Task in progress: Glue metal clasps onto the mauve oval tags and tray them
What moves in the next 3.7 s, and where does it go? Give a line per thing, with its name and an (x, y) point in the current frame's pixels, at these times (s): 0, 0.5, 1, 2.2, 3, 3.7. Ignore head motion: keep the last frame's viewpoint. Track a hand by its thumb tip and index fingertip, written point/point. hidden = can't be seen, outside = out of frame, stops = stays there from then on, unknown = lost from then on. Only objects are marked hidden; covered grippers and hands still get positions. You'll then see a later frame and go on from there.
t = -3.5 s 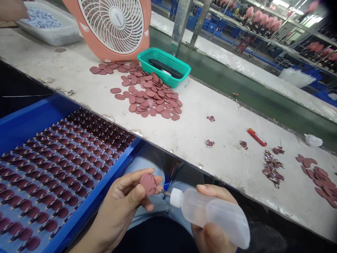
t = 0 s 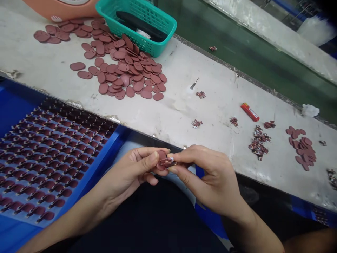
mauve oval tag: (161, 160) (159, 160) (156, 178) (155, 159) (143, 159) (114, 145)
metal clasp with mauve strap: (169, 162) (164, 167) (161, 203) (158, 166) (148, 164) (112, 155)
left hand: (162, 152)/(168, 156) (162, 156)/(166, 157) (159, 187)/(167, 169) (159, 154)/(162, 157) (143, 153)/(154, 154) (99, 173)/(98, 164)
right hand: (172, 167)/(168, 162) (170, 171)/(166, 166) (170, 200)/(161, 195) (165, 169)/(159, 162) (156, 166)/(147, 160) (128, 156)/(104, 155)

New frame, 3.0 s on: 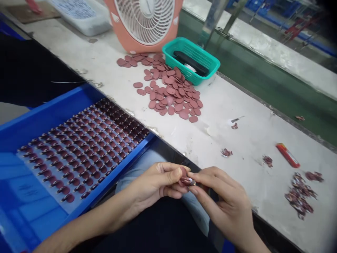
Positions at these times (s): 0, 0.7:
mauve oval tag: (183, 175) (162, 155)
metal clasp with mauve strap: (188, 181) (158, 162)
left hand: (186, 169)/(190, 173) (152, 176)/(143, 167)
right hand: (195, 186)/(190, 177) (167, 167)/(158, 162)

